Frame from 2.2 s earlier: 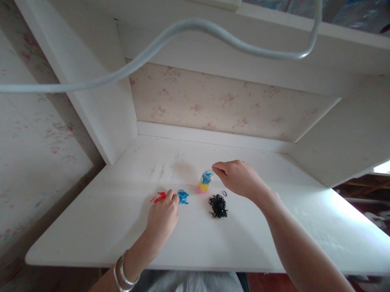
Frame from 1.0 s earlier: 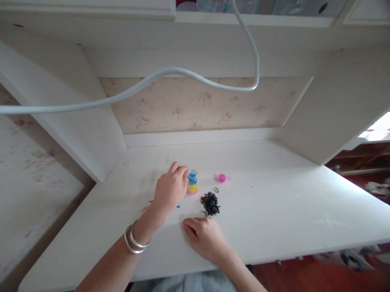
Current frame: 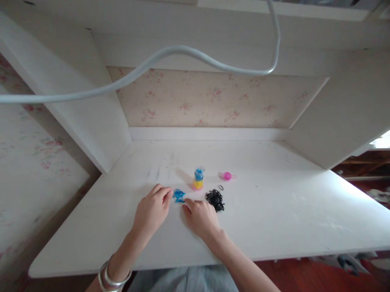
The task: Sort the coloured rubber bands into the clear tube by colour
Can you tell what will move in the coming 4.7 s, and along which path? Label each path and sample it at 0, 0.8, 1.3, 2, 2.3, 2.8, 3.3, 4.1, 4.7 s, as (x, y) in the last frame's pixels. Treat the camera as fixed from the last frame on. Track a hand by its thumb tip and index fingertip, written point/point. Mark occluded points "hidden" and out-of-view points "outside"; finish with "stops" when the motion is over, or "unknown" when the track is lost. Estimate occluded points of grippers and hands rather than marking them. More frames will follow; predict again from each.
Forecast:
blue rubber band: (182, 201) (191, 196) (200, 167) hidden hidden hidden hidden hidden hidden
blue rubber band: hidden hidden hidden (182, 185) (194, 169) (200, 169) hidden hidden hidden
left hand: (171, 192)/(173, 194) (170, 201)/(172, 204) (171, 199)/(172, 202) (177, 186)/(180, 186) (189, 172)/(190, 171) (198, 169)/(196, 170) (189, 173)/(197, 169) (176, 177)/(184, 172) (173, 204)/(174, 204)
right hand: (187, 206)/(186, 206) (196, 194)/(195, 200) (206, 167)/(204, 171) (209, 190)/(207, 194) (201, 216)/(198, 223) (204, 217)/(199, 223) (204, 217)/(199, 224) (194, 209)/(191, 206) (191, 199)/(191, 203)

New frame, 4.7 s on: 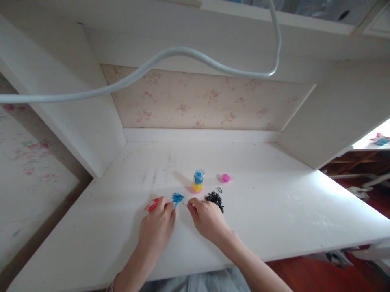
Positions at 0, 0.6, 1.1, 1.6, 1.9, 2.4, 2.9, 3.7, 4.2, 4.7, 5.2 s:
blue rubber band: (185, 204) (201, 172) (200, 171) hidden hidden hidden hidden hidden hidden hidden hidden
blue rubber band: hidden hidden hidden hidden hidden hidden hidden (185, 201) (191, 201) (201, 170) (199, 173)
left hand: (173, 209)/(173, 208) (169, 207)/(171, 209) (172, 200)/(173, 201) (189, 173)/(189, 174) (196, 170)/(197, 171) (188, 171)/(190, 171) (172, 205)/(174, 205) (168, 221)/(172, 221) (169, 222)/(171, 222) stops
right hand: (192, 204)/(190, 207) (210, 171)/(208, 174) (210, 169)/(205, 171) (215, 195)/(209, 198) (215, 207)/(209, 209) (215, 209)/(210, 212) (190, 205)/(187, 202) (190, 200)/(190, 205) (196, 199)/(196, 200) (208, 174)/(206, 175) (210, 174)/(202, 173)

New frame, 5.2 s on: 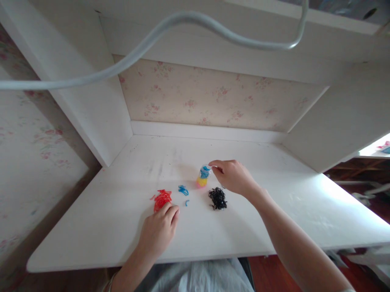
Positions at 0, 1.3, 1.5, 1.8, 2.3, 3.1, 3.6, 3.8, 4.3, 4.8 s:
blue rubber band: (186, 203) (186, 203) (188, 203) (196, 189) (209, 166) hidden hidden hidden hidden hidden
blue rubber band: hidden hidden hidden hidden hidden hidden (186, 192) (186, 197) (208, 165) (206, 165)
left hand: (177, 213)/(178, 212) (185, 208)/(183, 207) (187, 205)/(186, 205) (190, 196)/(189, 199) (209, 164)/(208, 166) (187, 182)/(187, 183) (176, 211)/(179, 212) stops
right hand: (217, 169)/(209, 168) (226, 172)/(214, 169) (224, 193)/(214, 193) (218, 216)/(208, 220) (220, 217)/(209, 220) (197, 206)/(193, 201) (190, 196)/(191, 199) (193, 199)/(193, 200) (212, 165)/(210, 168) (212, 163)/(209, 166)

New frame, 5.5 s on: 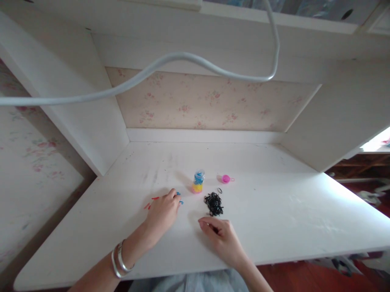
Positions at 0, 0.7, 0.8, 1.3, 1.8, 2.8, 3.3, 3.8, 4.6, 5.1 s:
blue rubber band: (182, 202) (191, 174) (196, 172) (199, 172) hidden hidden hidden hidden hidden hidden
blue rubber band: hidden hidden hidden hidden hidden (180, 195) (200, 171) hidden hidden hidden
left hand: (178, 203)/(178, 204) (190, 175)/(190, 177) (194, 172)/(194, 173) (198, 167)/(199, 170) (173, 198)/(174, 200) (172, 224)/(176, 226) (174, 224)/(177, 227) (174, 221)/(178, 225) (175, 195)/(174, 198) (178, 188)/(176, 194)
right hand: (203, 221)/(199, 228) (206, 223)/(200, 227) (206, 223)/(200, 227) (207, 223)/(201, 228) (194, 218)/(188, 220) (186, 197)/(184, 199) (204, 171)/(202, 172) (210, 183)/(207, 186) (201, 221)/(195, 225) (202, 221)/(196, 226)

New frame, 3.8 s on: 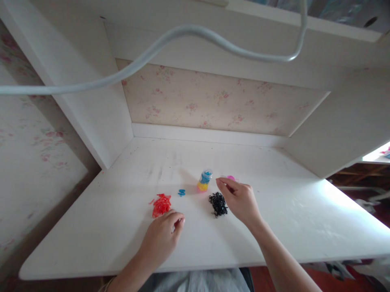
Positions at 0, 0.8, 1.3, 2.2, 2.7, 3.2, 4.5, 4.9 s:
blue rubber band: hidden (183, 189) (187, 187) (210, 173) hidden hidden hidden hidden
blue rubber band: hidden hidden hidden hidden hidden (185, 191) (206, 172) (208, 173)
left hand: (181, 218)/(184, 222) (181, 192)/(180, 195) (186, 186)/(183, 192) (205, 170)/(203, 172) (185, 199)/(184, 201) (181, 219)/(183, 222) stops
right hand: (219, 183)/(215, 186) (208, 220)/(201, 223) (209, 220)/(202, 225) (210, 221)/(203, 224) (200, 212)/(196, 211) (188, 192)/(189, 196) (212, 170)/(210, 174) (216, 171)/(211, 175)

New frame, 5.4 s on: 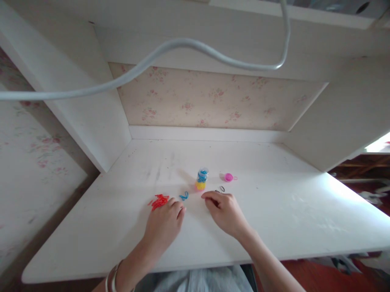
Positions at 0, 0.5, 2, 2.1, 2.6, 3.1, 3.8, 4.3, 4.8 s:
blue rubber band: hidden hidden (197, 194) (204, 191) (203, 169) (201, 171) hidden hidden hidden
blue rubber band: hidden hidden (185, 193) (185, 193) (185, 193) (185, 192) (192, 178) (206, 169) hidden
left hand: (183, 208)/(182, 212) (180, 196)/(180, 199) (182, 186)/(183, 190) (181, 194)/(182, 198) (182, 198)/(181, 200) (183, 196)/(182, 198) (187, 180)/(188, 181) (202, 170)/(201, 171) (185, 177)/(186, 180)
right hand: (209, 199)/(200, 200) (192, 204)/(188, 194) (204, 195)/(199, 199) (209, 191)/(204, 194) (207, 168)/(204, 171) (205, 170)/(202, 174) (222, 181)/(214, 182) (223, 197)/(215, 200) (219, 191)/(209, 178)

